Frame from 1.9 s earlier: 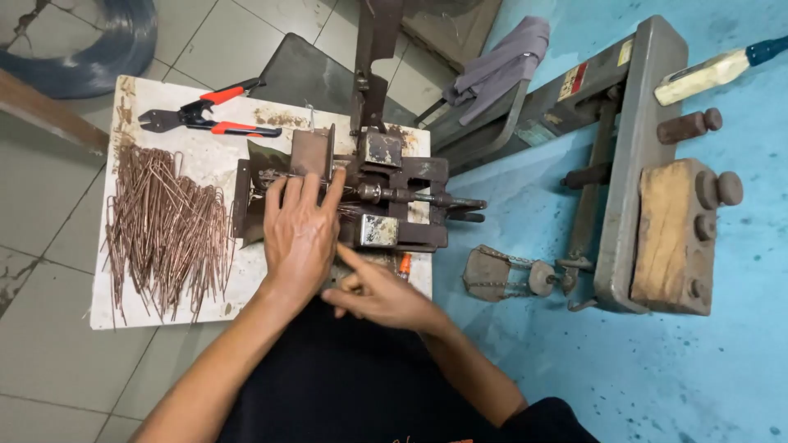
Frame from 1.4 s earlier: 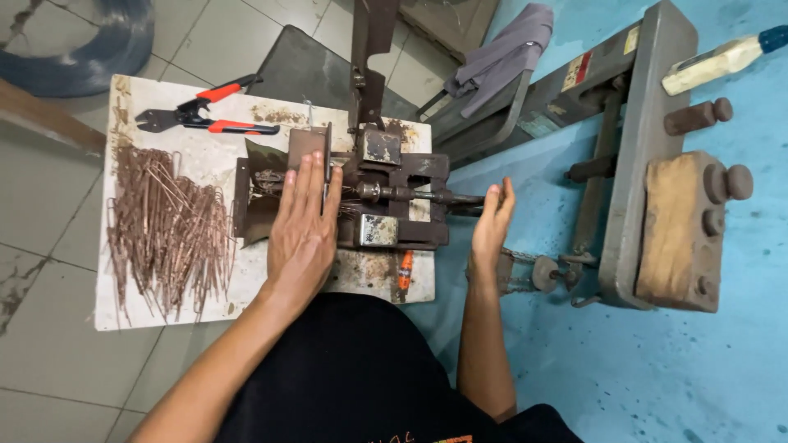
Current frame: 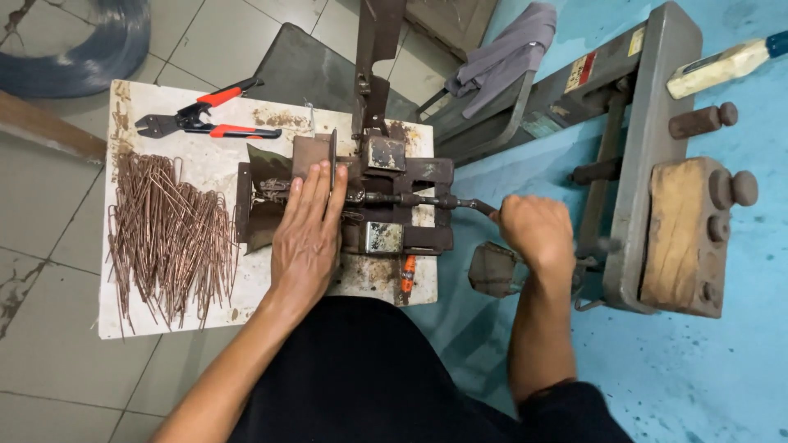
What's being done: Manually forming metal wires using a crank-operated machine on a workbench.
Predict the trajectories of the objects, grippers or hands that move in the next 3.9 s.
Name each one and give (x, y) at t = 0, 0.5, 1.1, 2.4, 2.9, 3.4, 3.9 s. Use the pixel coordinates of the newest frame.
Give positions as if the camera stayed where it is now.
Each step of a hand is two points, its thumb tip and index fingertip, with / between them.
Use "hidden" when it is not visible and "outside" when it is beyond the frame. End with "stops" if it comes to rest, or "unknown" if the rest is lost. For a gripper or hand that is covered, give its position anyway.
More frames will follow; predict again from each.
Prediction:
metal crank handle: (517, 221) (526, 212) (520, 206) (524, 187) (525, 190) (519, 196) (493, 220)
right hand: (504, 208)/(512, 224) (502, 209)/(500, 216) (495, 207)/(491, 214) (527, 156)/(529, 155) (544, 152)/(545, 147) (540, 154)/(549, 153) (509, 237)/(529, 229)

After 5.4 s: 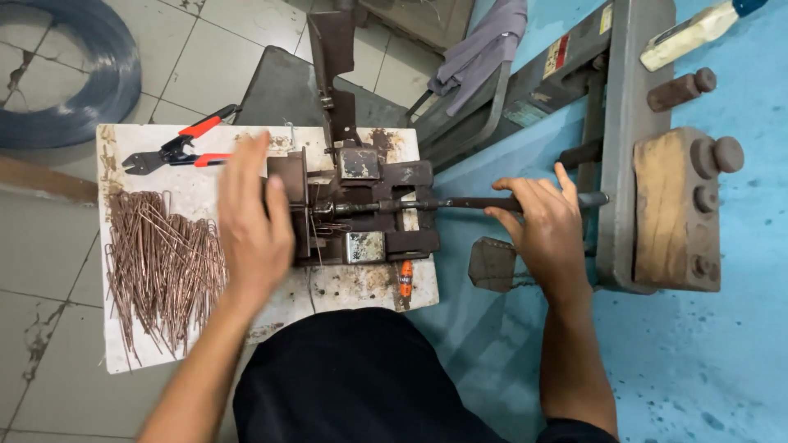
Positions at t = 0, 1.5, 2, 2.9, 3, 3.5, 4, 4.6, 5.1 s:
metal crank handle: (499, 203) (477, 157) (443, 199) (446, 169) (440, 184) (486, 219) (444, 196) (486, 186) (441, 196)
hinged metal clamp lever: (334, 47) (371, 217) (367, 213) stops
left hand: (274, 181)/(269, 138) (416, 290)/(403, 301) (411, 294)/(396, 308) (410, 293)/(398, 308) (411, 294)/(399, 308) (410, 291)/(397, 306) (416, 296)/(400, 309) (417, 295)/(398, 306) (407, 292)/(396, 304)
right hand: (487, 212)/(495, 190) (513, 128)/(500, 106) (441, 197)/(438, 196) (443, 134)/(441, 114) (435, 168)/(432, 157) (538, 256)/(521, 237) (435, 181)/(426, 171) (531, 189)/(523, 177) (438, 188)/(430, 186)

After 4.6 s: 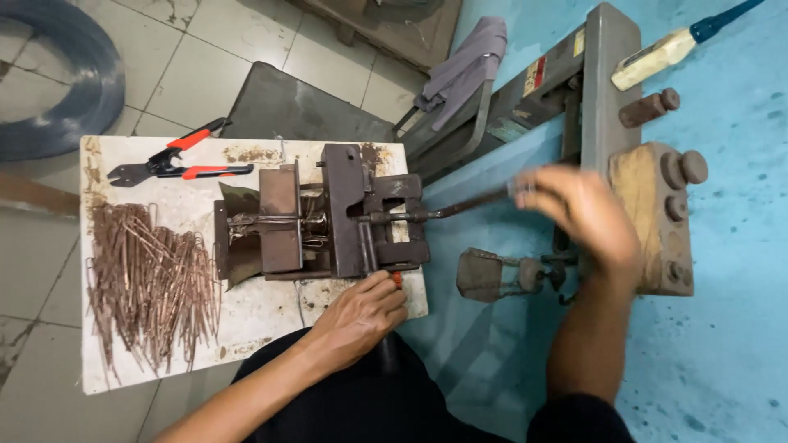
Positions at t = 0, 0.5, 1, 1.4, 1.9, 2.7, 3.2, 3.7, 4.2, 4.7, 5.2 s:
metal crank handle: (474, 202) (429, 212) (472, 208) (433, 187) (450, 259) (430, 193) (440, 253) (473, 209) (469, 206) (444, 256) (447, 223)
hinged metal clamp lever: (357, 231) (354, 229) (358, 230) (356, 226) (356, 229) (357, 227) (356, 228) (355, 228) (355, 223) (379, 116) (328, 68)
left hand: (410, 310)/(391, 321) (400, 307)/(389, 319) (406, 310)/(393, 319) (403, 303)/(392, 317) (404, 306)/(391, 322) (410, 303)/(388, 323) (406, 302)/(388, 319) (397, 299)/(388, 319) (388, 293)/(395, 311) (396, 119)/(394, 74) (345, 177)/(359, 168)
right hand: (517, 204)/(509, 193) (427, 204)/(419, 201) (517, 214)/(512, 200) (425, 157)/(422, 143) (474, 320)/(462, 300) (424, 167)/(416, 151) (446, 312)/(457, 305) (522, 225)/(512, 212) (508, 218)/(507, 209) (435, 299)/(443, 307) (433, 250)/(440, 227)

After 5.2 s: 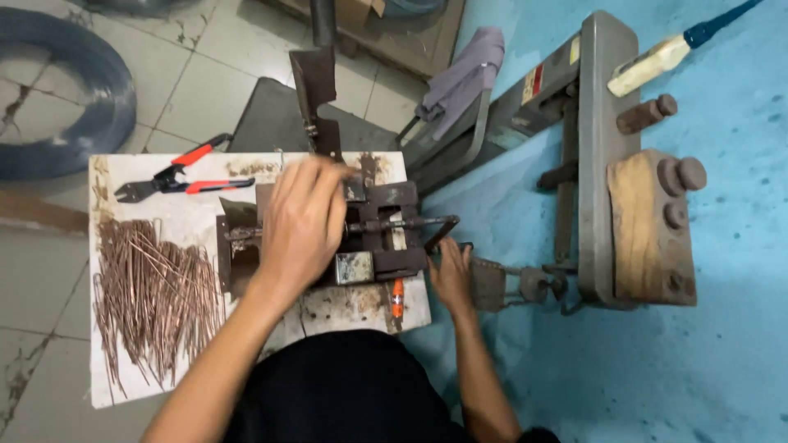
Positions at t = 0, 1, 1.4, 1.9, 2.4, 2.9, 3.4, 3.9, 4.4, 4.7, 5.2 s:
U-shaped copper wire: hidden hidden (151, 243) (171, 235) (300, 230) (304, 234) (298, 233) (317, 237) (301, 233) (293, 232) (288, 231)
left hand: (334, 188)/(347, 179) (177, 261)/(154, 253) (165, 258)/(142, 246) (167, 240)/(145, 235) (286, 242)/(264, 237) (273, 243)/(281, 237) (288, 250)/(304, 238) (296, 262)/(307, 245) (319, 250)/(300, 235) (316, 257)/(306, 223) (312, 261)/(308, 223)
right hand: (430, 257)/(437, 235) (280, 266)/(269, 238) (281, 266)/(271, 238) (287, 266)/(275, 235) (346, 232)/(329, 226) (334, 239)/(323, 230) (316, 239)/(311, 240) (346, 249)/(356, 245) (306, 329)/(317, 297) (330, 315)/(329, 277) (447, 211)/(457, 206)

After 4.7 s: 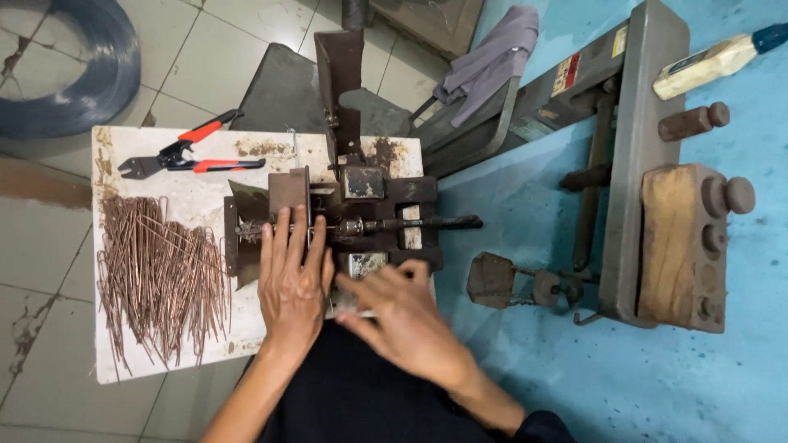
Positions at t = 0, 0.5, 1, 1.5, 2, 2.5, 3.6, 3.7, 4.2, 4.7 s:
metal crank handle: (459, 223) (457, 221) (456, 220) (454, 221) (468, 238) (517, 220) (513, 217) (515, 217) (508, 219) (486, 178)
hinged metal clamp lever: (341, 64) (341, 64) (341, 64) (341, 64) (341, 64) (341, 64) (352, 33) (367, 44) (376, 231) (370, 231)
left hand: (328, 251)/(321, 216) (324, 255)/(323, 215) (321, 258)/(323, 215) (312, 258)/(319, 214) (306, 261)/(307, 218) (308, 258)/(316, 215) outside outside (461, 337)/(436, 329) (402, 322)/(402, 339)
right hand: (342, 316)/(342, 276) (468, 209)/(477, 202) (464, 212)/(460, 203) (451, 237)/(452, 227) (478, 256)/(469, 269) (494, 205)/(501, 231) (491, 224)/(495, 217) (494, 221)/(496, 217) (505, 231)/(503, 197) (527, 150)/(526, 139)

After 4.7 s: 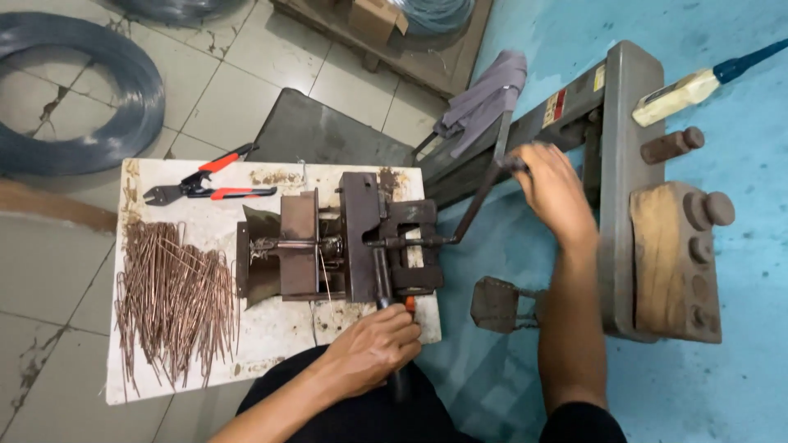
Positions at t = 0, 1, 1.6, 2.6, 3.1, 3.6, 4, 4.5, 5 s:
metal crank handle: (478, 203) (484, 265) (441, 240) (441, 216) (449, 279) (486, 237) (440, 209) (459, 285) (477, 196)
left hand: (400, 339)/(399, 355) (421, 352)/(411, 354) (408, 358)/(423, 352) (393, 342)/(396, 356) (404, 345)/(396, 363) (400, 347)/(401, 359) stops
right hand: (514, 177)/(512, 167) (559, 294)/(527, 287) (436, 238)/(432, 237) (438, 186)/(431, 175) (457, 333)/(455, 327) (535, 245)/(527, 232) (443, 181)/(437, 167) (486, 346)/(473, 328) (499, 173)/(494, 156)

